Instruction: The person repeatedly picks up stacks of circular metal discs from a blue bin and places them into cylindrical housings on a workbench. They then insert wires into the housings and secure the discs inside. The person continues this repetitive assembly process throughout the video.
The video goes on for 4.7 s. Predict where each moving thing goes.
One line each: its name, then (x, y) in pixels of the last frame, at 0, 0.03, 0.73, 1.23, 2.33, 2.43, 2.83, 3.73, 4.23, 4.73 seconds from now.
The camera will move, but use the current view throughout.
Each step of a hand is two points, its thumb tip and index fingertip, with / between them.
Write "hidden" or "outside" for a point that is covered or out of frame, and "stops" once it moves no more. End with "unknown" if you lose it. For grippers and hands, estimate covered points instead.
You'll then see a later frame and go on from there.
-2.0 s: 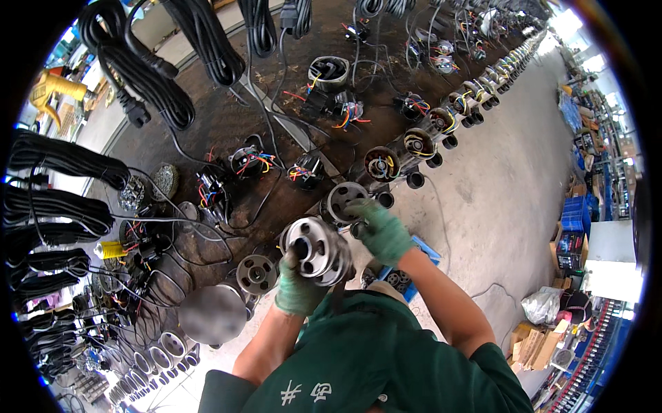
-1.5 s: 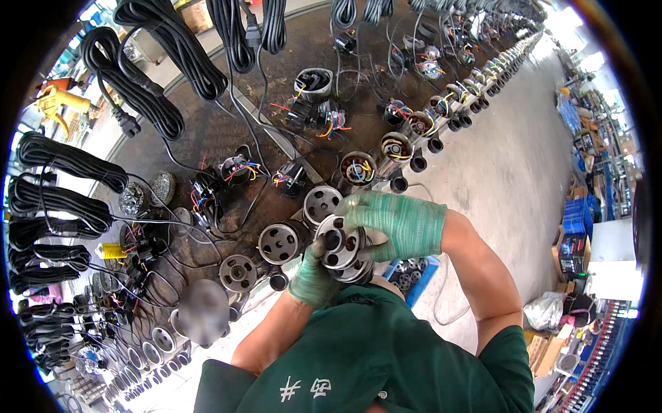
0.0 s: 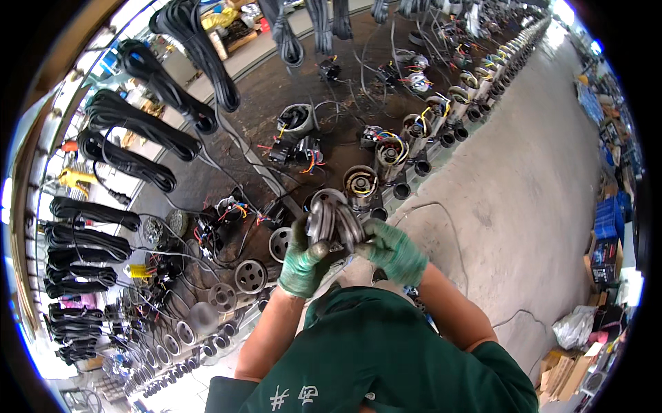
round metal disc with holes: (350, 227) (356, 220) (396, 149) stops
stack of metal discs with holes: hidden hidden hidden hidden hidden hidden hidden hidden (412, 311) (409, 330)
left hand: (329, 252)/(317, 206) (329, 246)/(312, 202) (347, 192)/(352, 159) (357, 196)/(370, 159) (405, 308)/(407, 302) (404, 313)/(403, 307) (410, 305)/(407, 298) (411, 302)/(412, 300) (428, 286)/(434, 287) (406, 309)/(406, 309)
right hand: (357, 252)/(353, 235) (364, 245)/(361, 228) (410, 181)/(408, 165) (452, 283)/(456, 275) (419, 323)/(418, 325) (419, 317)/(418, 319) (420, 302)/(422, 305) (418, 301)/(423, 301) (418, 310)/(417, 312) (413, 334)/(411, 331)

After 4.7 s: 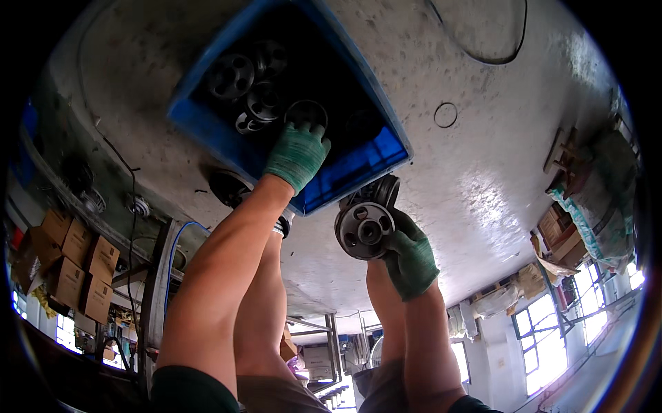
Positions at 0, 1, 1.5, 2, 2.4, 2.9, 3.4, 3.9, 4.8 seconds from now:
round metal disc with holes: (383, 192) (396, 178) (458, 228) hidden hidden hidden hidden hidden hidden
stack of metal discs with holes: (365, 229) (371, 219) (426, 273) hidden hidden hidden hidden hidden hidden
stack of metal discs with holes: (305, 116) (262, 178) (212, 272) hidden hidden outside hidden hidden hidden
round metal disc with holes: hidden hidden (277, 336) outside hidden hidden hidden hidden hidden
left hand: (316, 148)/(319, 141) (319, 133)/(324, 125) (239, 326)/(219, 325) outside unknown
right hand: (383, 235)/(377, 207) (389, 226)/(386, 195) (453, 280)/(440, 233) unknown

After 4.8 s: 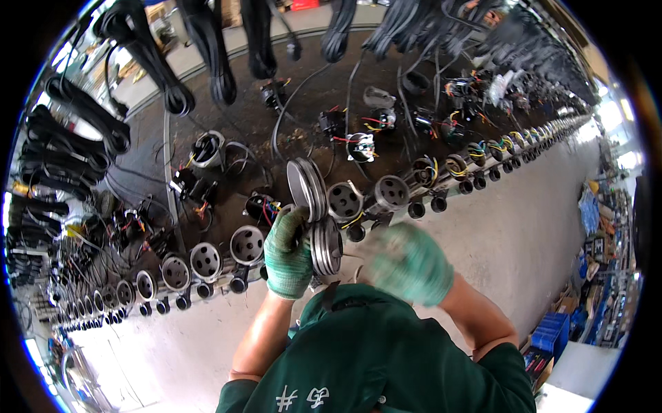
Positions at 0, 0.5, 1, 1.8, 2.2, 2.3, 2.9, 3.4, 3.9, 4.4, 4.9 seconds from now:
stack of metal discs with holes: (307, 189) (384, 165) (406, 173) (447, 163) (445, 168) (450, 167) hidden hidden hidden hidden hidden
round metal disc with holes: (326, 246) (415, 199) (421, 172) (427, 174) stops
round metal disc with holes: hidden hidden hidden (492, 151) (472, 157) (476, 156) hidden hidden hidden hidden hidden
left hand: (311, 230)/(306, 211) (396, 198)/(388, 182) (420, 197)/(417, 183) (459, 184)/(465, 176) (459, 184)/(463, 176) (465, 188)/(469, 177) (395, 354)/(385, 352) (402, 383)/(395, 382) (324, 355)/(314, 351) (317, 338)/(312, 334) (327, 338)/(320, 337)
right hand: (377, 262)/(362, 243) (430, 236)/(426, 227) (427, 194)/(424, 182) (493, 169)/(496, 158) (479, 176)/(476, 164) (483, 175)/(479, 162) (470, 145)/(468, 136) (396, 293)/(388, 289) (340, 328)/(338, 327) (318, 323)/(314, 323) (329, 324)/(327, 326)

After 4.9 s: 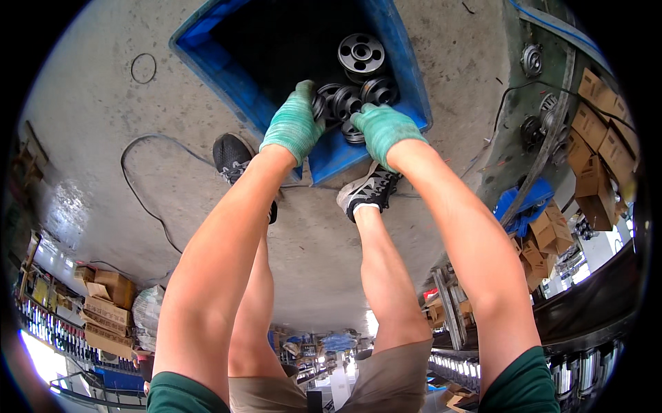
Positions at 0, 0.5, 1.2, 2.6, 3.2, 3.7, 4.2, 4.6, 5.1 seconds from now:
stack of metal discs with holes: (357, 128) (378, 92) (358, 118) (488, 228) (510, 361) (509, 380) (513, 379) (502, 367) (499, 384)
stack of metal discs with holes: (327, 103) (340, 164) (322, 194) (271, 211) outside (427, 411) outside (492, 408) (488, 393)
left hand: (319, 118)/(318, 91) (326, 197)/(325, 176) (327, 235)/(315, 219) (290, 262)/(277, 240) outside outside/(435, 409) outside outside/(488, 408) (483, 394)/(486, 393)
right hand: (375, 135)/(358, 120) (378, 116)/(365, 102) (381, 111)/(368, 104) (464, 262)/(462, 230) (509, 403)/(523, 396) (502, 378)/(505, 378) (503, 379)/(508, 380) (492, 369)/(497, 368) (483, 394)/(491, 395)

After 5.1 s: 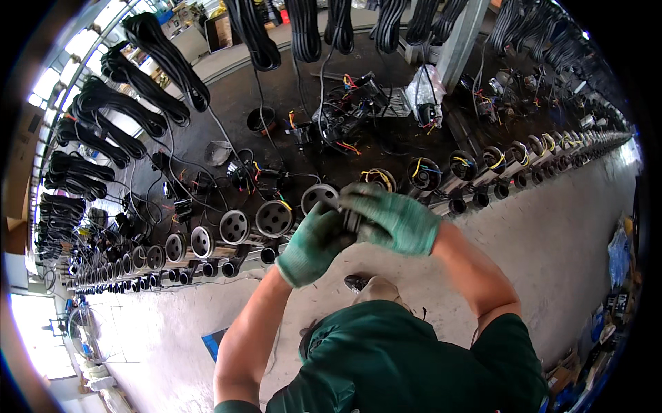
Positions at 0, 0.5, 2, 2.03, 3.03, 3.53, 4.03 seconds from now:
stack of metal discs with holes: (348, 219) (379, 182) hidden hidden hidden hidden hidden
round metal disc with holes: (240, 342) (240, 342) (240, 342) (240, 342) (245, 336) (229, 363) (177, 393)
stack of metal discs with holes: (228, 334) (228, 334) (228, 334) (228, 334) (226, 336) (225, 337) (178, 347)
left hand: (349, 242)/(348, 227) (379, 212)/(387, 206) (312, 408)/(309, 407) (305, 407)/(302, 406) (246, 337)/(240, 336) (226, 361)/(230, 362) (176, 399)/(177, 389)
right hand: (367, 226)/(347, 200) (436, 185)/(443, 170) (241, 329)/(232, 324) (240, 331)/(230, 326) (238, 325)/(236, 333) (225, 345)/(221, 332) (174, 351)/(170, 343)

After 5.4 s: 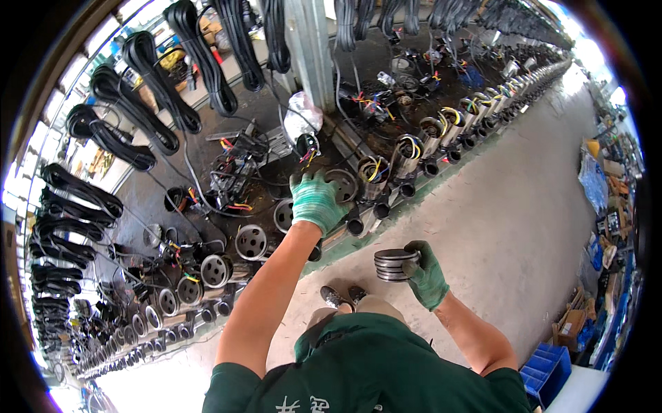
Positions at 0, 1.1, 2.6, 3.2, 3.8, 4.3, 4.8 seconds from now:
stack of metal discs with holes: (393, 264) (408, 123) hidden hidden hidden hidden hidden
left hand: (348, 206)/(333, 189) (331, 215)/(323, 200) (316, 408)/(319, 409) outside outside outside outside
right hand: (402, 265)/(406, 248) (399, 162)/(417, 142) (209, 377)/(194, 375) (145, 407)/(138, 402) (116, 401)/(113, 398) outside (98, 403)/(98, 402)

